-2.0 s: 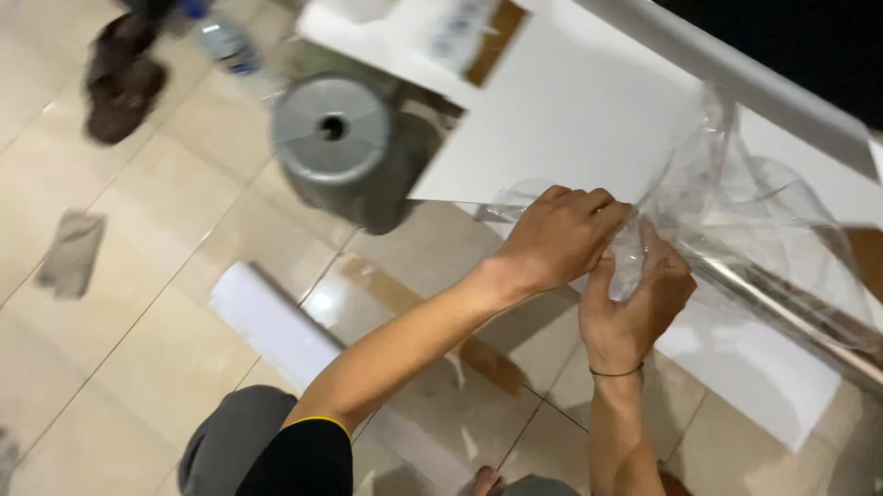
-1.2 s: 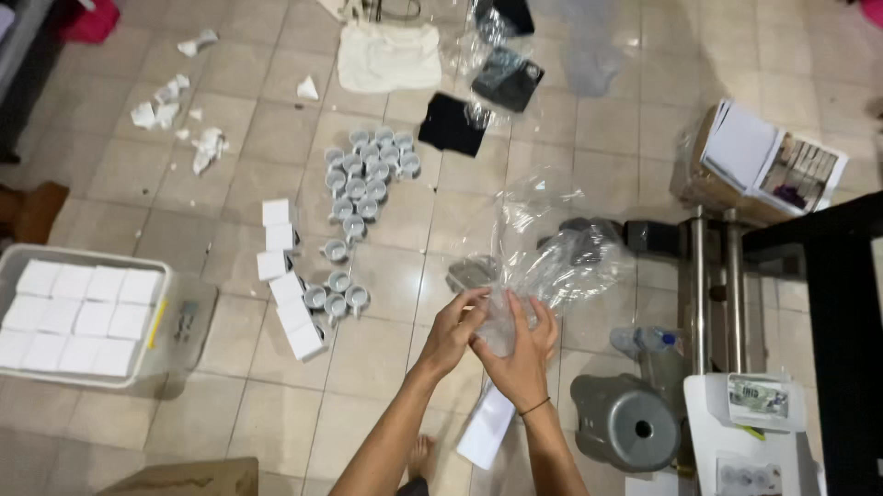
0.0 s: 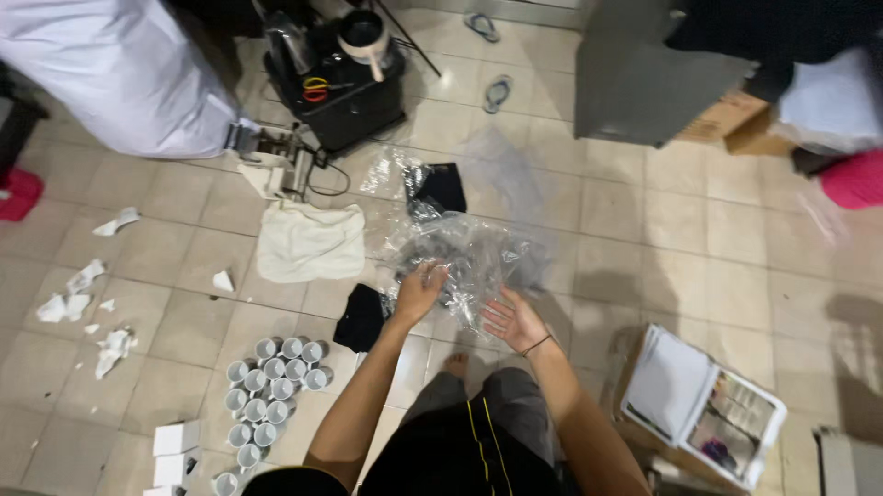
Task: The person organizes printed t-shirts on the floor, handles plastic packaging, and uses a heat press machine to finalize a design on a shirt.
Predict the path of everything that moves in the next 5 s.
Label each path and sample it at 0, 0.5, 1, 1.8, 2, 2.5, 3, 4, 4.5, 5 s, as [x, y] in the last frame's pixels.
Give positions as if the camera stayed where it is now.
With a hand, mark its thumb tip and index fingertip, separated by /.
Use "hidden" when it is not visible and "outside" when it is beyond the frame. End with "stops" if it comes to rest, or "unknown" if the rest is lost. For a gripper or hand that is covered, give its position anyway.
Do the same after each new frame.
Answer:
clear plastic packaging: [466, 265] [461, 251] [433, 186] stops
left hand: [444, 268]/[442, 266] [445, 253]/[417, 246] [500, 250]/[470, 242] unknown
right hand: [500, 285]/[497, 292] [461, 260]/[470, 235] [562, 196]/[549, 193] unknown

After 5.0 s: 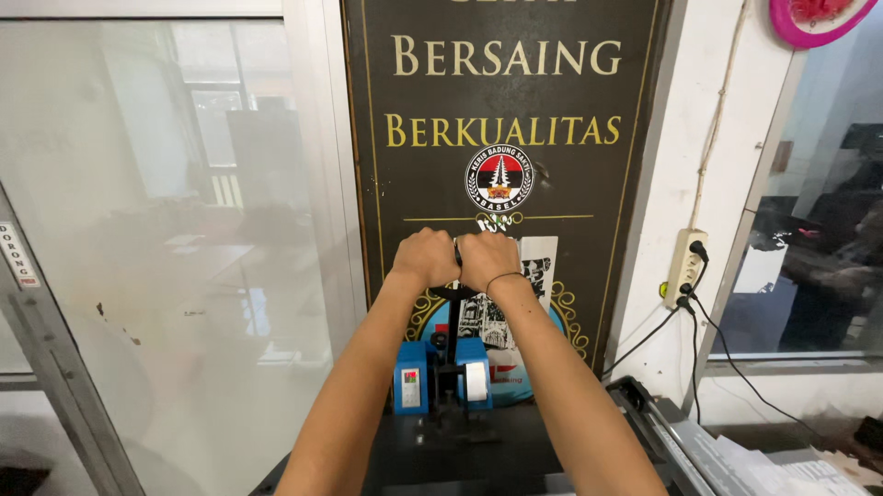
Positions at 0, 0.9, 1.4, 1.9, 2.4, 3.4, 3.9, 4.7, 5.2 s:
black and blue heat press: [453, 438] [473, 446] [473, 446] [473, 446] [473, 446] [473, 446] [473, 446] hidden hidden
large white cover sheet: outside outside outside outside [742, 479] outside outside hidden hidden
left hand: [455, 265]/[442, 266] outside outside outside outside outside outside unknown
right hand: [465, 265]/[471, 265] [478, 442]/[482, 384] outside outside outside outside outside outside unknown

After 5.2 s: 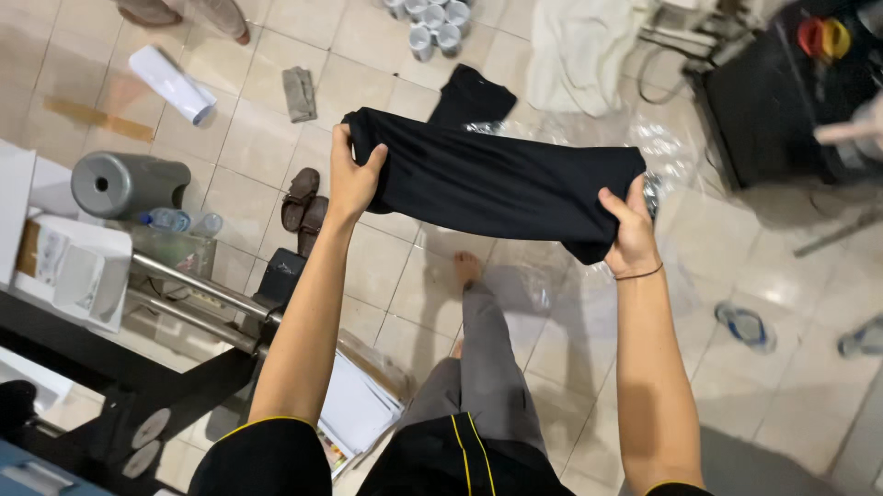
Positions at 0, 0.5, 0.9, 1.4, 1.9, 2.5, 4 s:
black t-shirt with white script: [494, 183] [422, 122] [417, 157] stops
left hand: [381, 145]/[364, 135] [369, 188]/[361, 186] [389, 215]/[372, 219] [397, 194]/[373, 184] [403, 139]/[389, 126] [395, 133]/[379, 120] [406, 149]/[390, 137]
right hand: [601, 189]/[625, 151] [476, 151]/[486, 127] [478, 180]/[489, 168] [443, 165]/[442, 146] [408, 143]/[403, 122] [407, 124]/[407, 106] [416, 151]/[418, 129]

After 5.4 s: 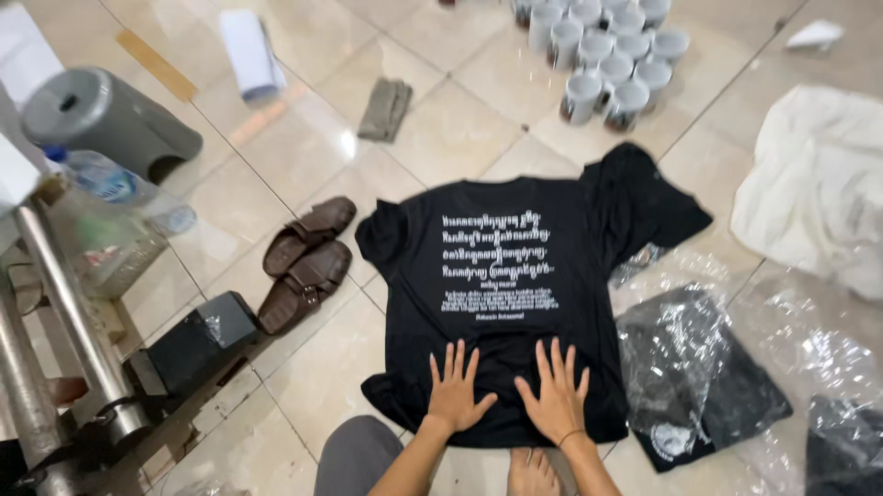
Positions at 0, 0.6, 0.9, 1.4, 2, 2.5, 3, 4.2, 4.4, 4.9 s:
left hand: [498, 394]/[476, 348] [491, 434]/[477, 379] [494, 442]/[478, 375] [476, 391]/[451, 344] [477, 360]/[452, 326] [484, 328]/[468, 300] [495, 334]/[484, 302] [493, 321]/[479, 293] [491, 323]/[474, 292] [491, 325]/[472, 292]
right hand: [517, 380]/[540, 342] [534, 428]/[548, 397] [538, 430]/[548, 400] [535, 410]/[553, 382] [492, 332]/[509, 303] [492, 332]/[512, 305] [498, 328]/[511, 297] stops

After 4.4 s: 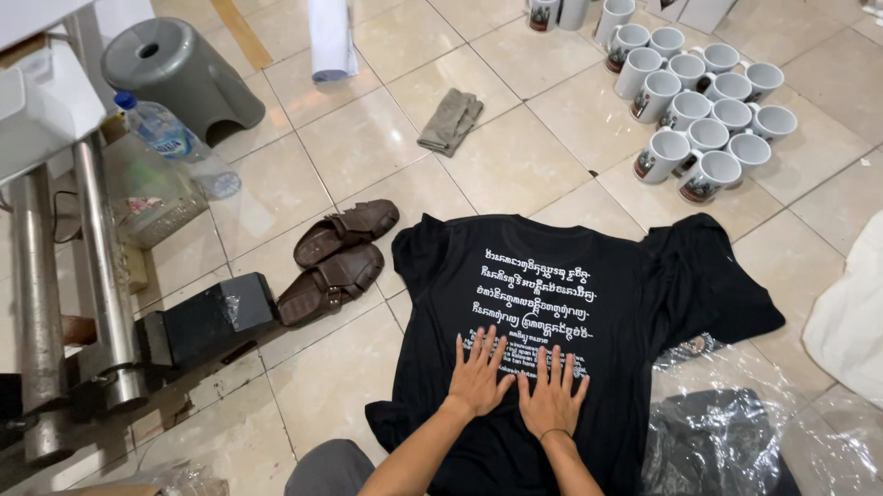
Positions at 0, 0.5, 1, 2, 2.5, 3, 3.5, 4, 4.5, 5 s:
left hand: [516, 375]/[505, 336] [516, 377]/[504, 338] [514, 374]/[504, 336] [514, 381]/[513, 348] [513, 379]/[513, 346] [513, 378]/[513, 346] [516, 363]/[502, 327] [516, 398]/[518, 359] [524, 406]/[528, 365] [529, 398]/[532, 357]
right hand: [521, 375]/[543, 347] [519, 375]/[541, 348] [520, 374]/[542, 346] [520, 376]/[540, 349] [519, 374]/[540, 348] [519, 373]/[539, 347] [539, 376]/[566, 353] stops

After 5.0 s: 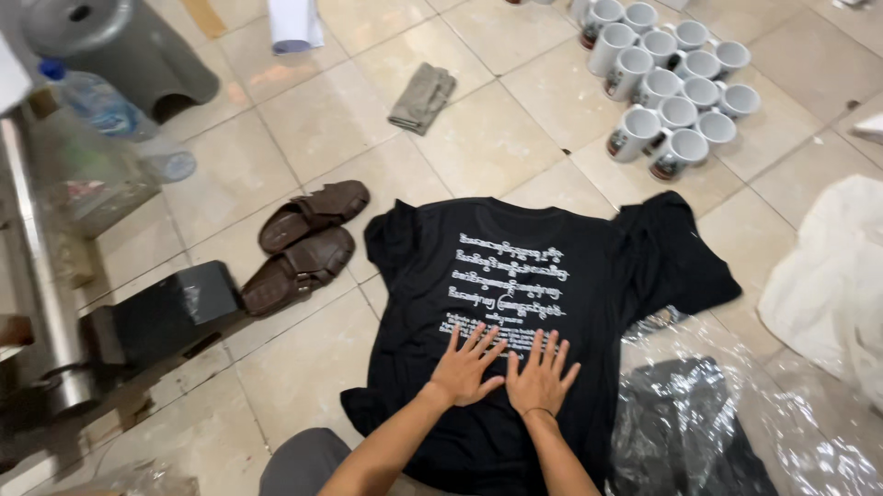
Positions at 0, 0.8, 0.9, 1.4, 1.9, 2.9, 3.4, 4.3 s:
black t-shirt with white script: [501, 328] [501, 328] [501, 328] [501, 328] [495, 333] [615, 495] [606, 225] [552, 300]
left hand: [505, 380]/[507, 340] [499, 351]/[497, 320] [470, 340]/[464, 308] [478, 394]/[476, 359] [399, 387]/[349, 363] [430, 318]/[447, 290] [290, 3]/[319, 9] [372, 377]/[385, 363]
right hand: [513, 355]/[541, 331] [511, 354]/[540, 331] [512, 352]/[539, 330] [510, 375]/[539, 342] [460, 452]/[484, 402] outside outside outside/[686, 483]

